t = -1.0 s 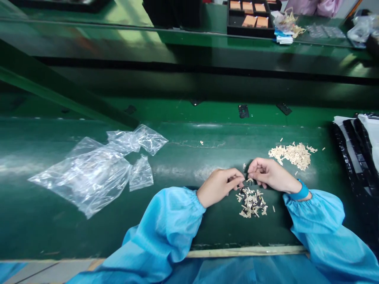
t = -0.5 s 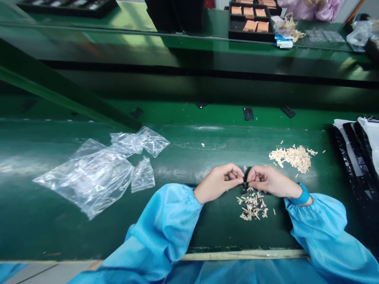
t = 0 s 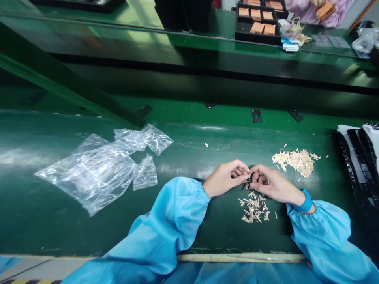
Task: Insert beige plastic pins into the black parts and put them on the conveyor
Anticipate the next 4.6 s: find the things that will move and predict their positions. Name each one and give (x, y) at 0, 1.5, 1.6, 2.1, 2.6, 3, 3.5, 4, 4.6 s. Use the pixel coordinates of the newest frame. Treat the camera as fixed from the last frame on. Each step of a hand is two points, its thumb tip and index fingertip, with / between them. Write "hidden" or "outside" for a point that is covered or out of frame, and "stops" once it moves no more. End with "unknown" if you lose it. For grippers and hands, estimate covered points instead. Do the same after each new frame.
small beige and black insert: (249, 178) (255, 166) (253, 168) (254, 164) (254, 168) (254, 166) (254, 164) (255, 165) (257, 163)
left hand: (248, 177)/(247, 173) (252, 169)/(255, 166) (250, 161)/(253, 161) (252, 161)/(253, 160) (254, 163)/(251, 163) (253, 166)/(252, 164) (253, 163)/(253, 162) (251, 166)/(255, 168) (245, 160)/(249, 164)
right hand: (249, 185)/(249, 178) (255, 163)/(257, 169) (253, 167)/(256, 172) (258, 162)/(258, 166) (255, 163)/(256, 167) (257, 161)/(257, 162) (253, 166)/(255, 168) (256, 165)/(256, 170) (258, 166)/(259, 169)

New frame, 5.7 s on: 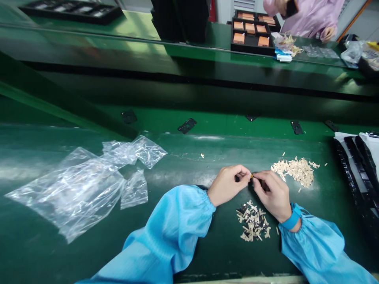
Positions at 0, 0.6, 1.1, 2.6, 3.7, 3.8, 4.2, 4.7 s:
black plastic plate with holes: (251, 118) (251, 118) (251, 118) (263, 128) (239, 178) stops
small beige and black insert: (252, 176) (254, 180) (254, 190) (264, 175) (252, 184) stops
left hand: (248, 176)/(250, 180) (247, 182)/(251, 184) (248, 192)/(251, 190) (257, 129)/(262, 125) (249, 164)/(242, 166) stops
right hand: (256, 181)/(251, 179) (267, 170)/(265, 176) (254, 185)/(258, 191) (267, 177)/(264, 180) (251, 186)/(254, 189) stops

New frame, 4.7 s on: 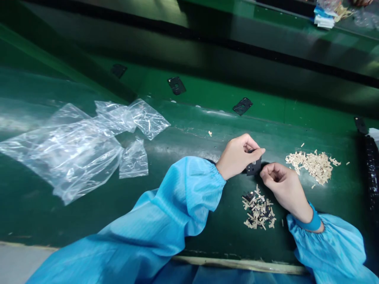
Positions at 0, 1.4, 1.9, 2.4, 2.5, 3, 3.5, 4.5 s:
black plastic plate with holes: (253, 166) (256, 167) (259, 167) (268, 178) (268, 176) (273, 156) (275, 161) (272, 158)
small beige and black insert: (261, 174) (262, 173) (262, 177) (271, 169) (273, 167) (281, 160) (277, 162) (273, 166)
left hand: (263, 151)/(256, 152) (268, 151)/(259, 152) (270, 149)/(255, 154) (272, 155)/(256, 160) (272, 154)/(256, 158) (269, 148)/(259, 150) (270, 152)/(259, 154) (267, 149)/(258, 152)
right hand: (260, 176)/(262, 179) (260, 174)/(263, 178) (262, 176)/(265, 181) (265, 186)/(264, 188) (265, 176)/(267, 185) (286, 159)/(284, 158) (282, 161)/(277, 164) (276, 169)/(273, 170)

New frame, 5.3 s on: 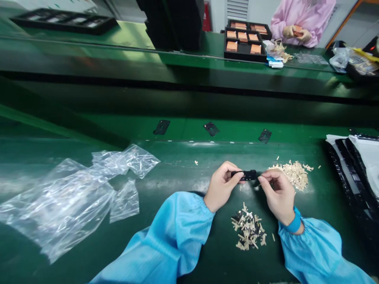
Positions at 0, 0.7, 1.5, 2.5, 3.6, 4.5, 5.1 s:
black plastic plate with holes: (245, 175) (246, 179) (247, 181) (282, 128) stops
small beige and black insert: hidden hidden hidden (246, 208) (250, 188) (246, 175) (248, 178)
left hand: (245, 174)/(239, 174) (247, 176)/(240, 178) (248, 175)/(241, 176) (236, 162)/(238, 165) (249, 189)/(248, 187) (246, 176)/(245, 174) (248, 178)/(244, 176)
right hand: (261, 179)/(263, 178) (257, 179)/(255, 178) (257, 185)/(261, 184) (250, 209)/(248, 209) (250, 188)/(250, 186) (247, 177)/(248, 178) (248, 180)/(251, 184)

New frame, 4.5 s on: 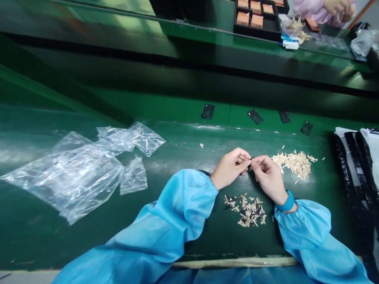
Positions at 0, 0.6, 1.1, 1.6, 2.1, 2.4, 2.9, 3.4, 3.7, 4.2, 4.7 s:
small beige and black insert: (250, 161) (252, 164) (251, 166) (251, 167) (256, 162) (253, 164) (251, 165) (252, 167) (255, 177) (252, 184) (257, 183)
left hand: (251, 162)/(249, 160) (252, 163)/(248, 162) (251, 166)/(252, 169) (248, 166)/(249, 171) (246, 163)/(249, 165) (250, 163)/(253, 163) (249, 164)/(249, 167) (251, 167)/(249, 166) (252, 178)/(250, 175) (249, 184)/(248, 178) (248, 175)/(249, 166)
right hand: (251, 162)/(252, 164) (252, 165)/(254, 169) (253, 164)/(253, 169) (252, 165)/(254, 169) (258, 162)/(258, 166) (256, 164)/(256, 167) (254, 169)/(250, 167) (267, 159)/(264, 165) (259, 167)/(257, 170) (254, 183)/(255, 186) (259, 182)/(259, 183)

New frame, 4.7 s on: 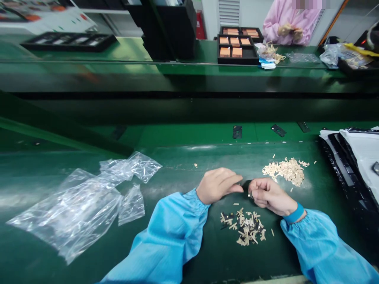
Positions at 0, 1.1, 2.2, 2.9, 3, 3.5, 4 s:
black plastic plate with holes: (237, 132) (241, 166) (235, 171) stops
small beige and black insert: (249, 195) (250, 181) stops
left hand: (241, 188)/(242, 179) (242, 164)/(237, 165) (241, 171)/(233, 173) (242, 171)/(233, 172) stops
right hand: (250, 194)/(253, 195) (248, 181)/(252, 184) (249, 185)/(250, 186) (247, 183)/(250, 186) stops

